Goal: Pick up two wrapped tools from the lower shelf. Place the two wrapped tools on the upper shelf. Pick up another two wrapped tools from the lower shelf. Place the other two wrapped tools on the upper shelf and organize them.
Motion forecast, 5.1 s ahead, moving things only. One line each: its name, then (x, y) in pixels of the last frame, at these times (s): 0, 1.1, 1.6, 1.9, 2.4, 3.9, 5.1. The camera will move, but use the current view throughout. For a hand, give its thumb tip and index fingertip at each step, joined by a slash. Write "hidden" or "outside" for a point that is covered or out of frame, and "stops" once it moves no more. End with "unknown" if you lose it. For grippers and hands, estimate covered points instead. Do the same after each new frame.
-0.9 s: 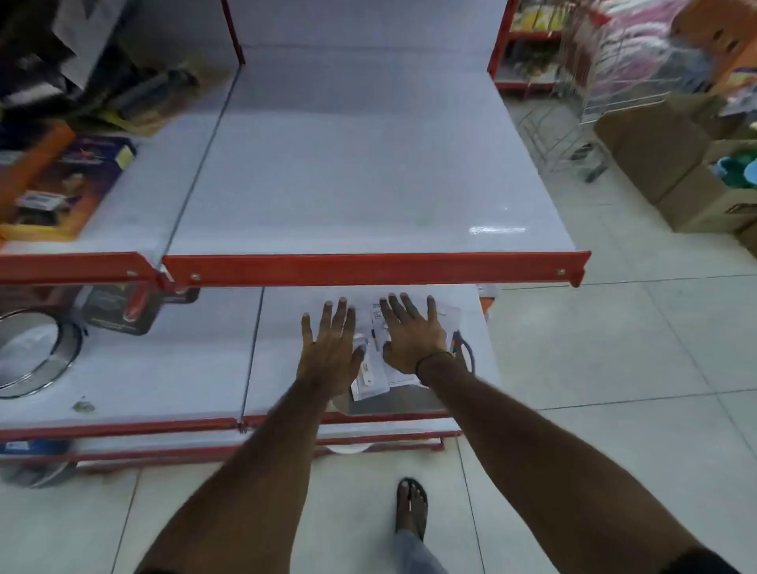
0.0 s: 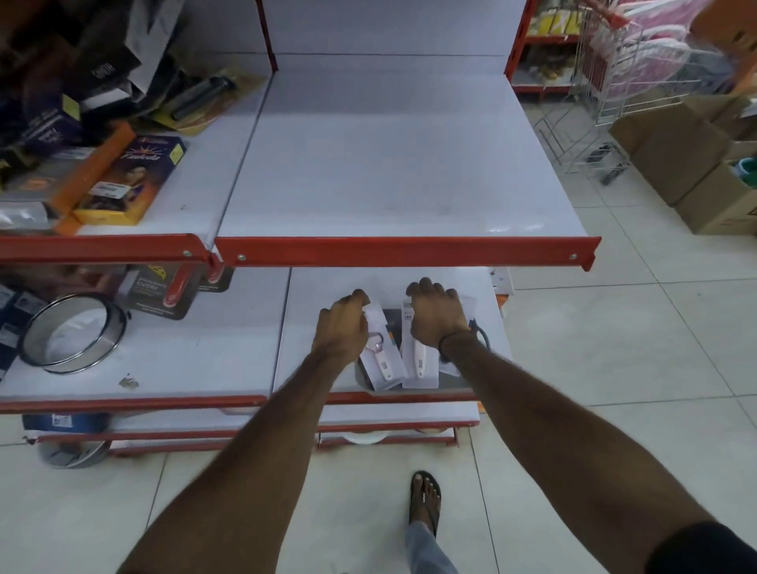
packaged white-handled opener: (380, 349) (297, 153) (319, 191) (331, 206) (331, 206) (331, 206) hidden
packaged white-handled opener: (420, 350) (399, 158) (388, 199) stops
packaged dark-handled opener: hidden (423, 330) (423, 330) (423, 330) (426, 331) (415, 319) (438, 219)
packaged dark-handled opener: hidden (453, 337) (453, 337) (453, 337) (455, 343) (469, 328) (494, 214)
left hand: (364, 318)/(365, 306) (295, 95)/(314, 84) (322, 164)/(336, 144) (334, 178)/(331, 166) (415, 339)/(419, 315) (411, 292)/(432, 259) (421, 159)/(420, 134)
right hand: (421, 324)/(415, 297) (409, 95)/(384, 84) (388, 157)/(372, 143) (389, 164)/(379, 136) (467, 313)/(466, 297) (493, 296)/(482, 277) (483, 170)/(480, 142)

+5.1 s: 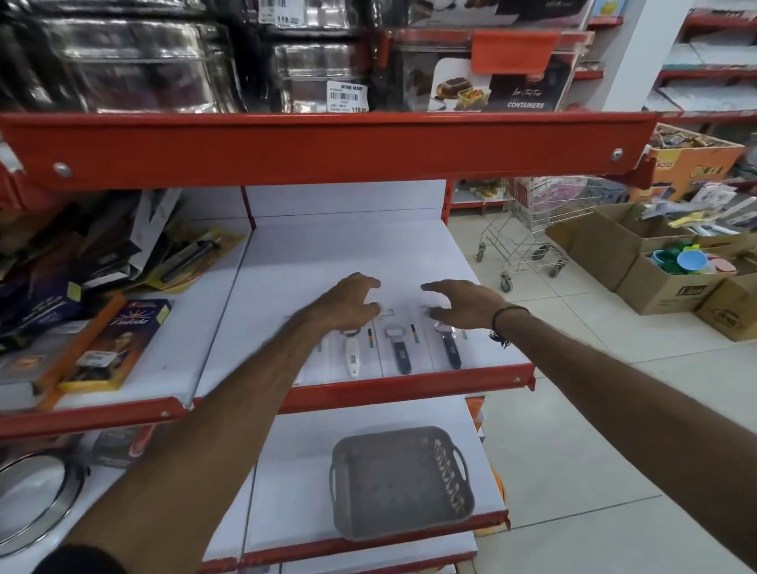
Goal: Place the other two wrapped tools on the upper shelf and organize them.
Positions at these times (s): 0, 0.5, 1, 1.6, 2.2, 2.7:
packaged white-handled opener: hidden (289, 363) (285, 372) (296, 406) stops
left hand: (377, 307)/(375, 285) (299, 379)/(304, 327) (300, 380)/(303, 329) (345, 370)/(346, 329) (353, 361)/(347, 326) (391, 375)/(390, 337)
right hand: (429, 311)/(425, 286) (360, 375)/(347, 331) (357, 375)/(342, 327) (406, 368)/(391, 323) (420, 353)/(401, 302) (462, 362)/(441, 319)

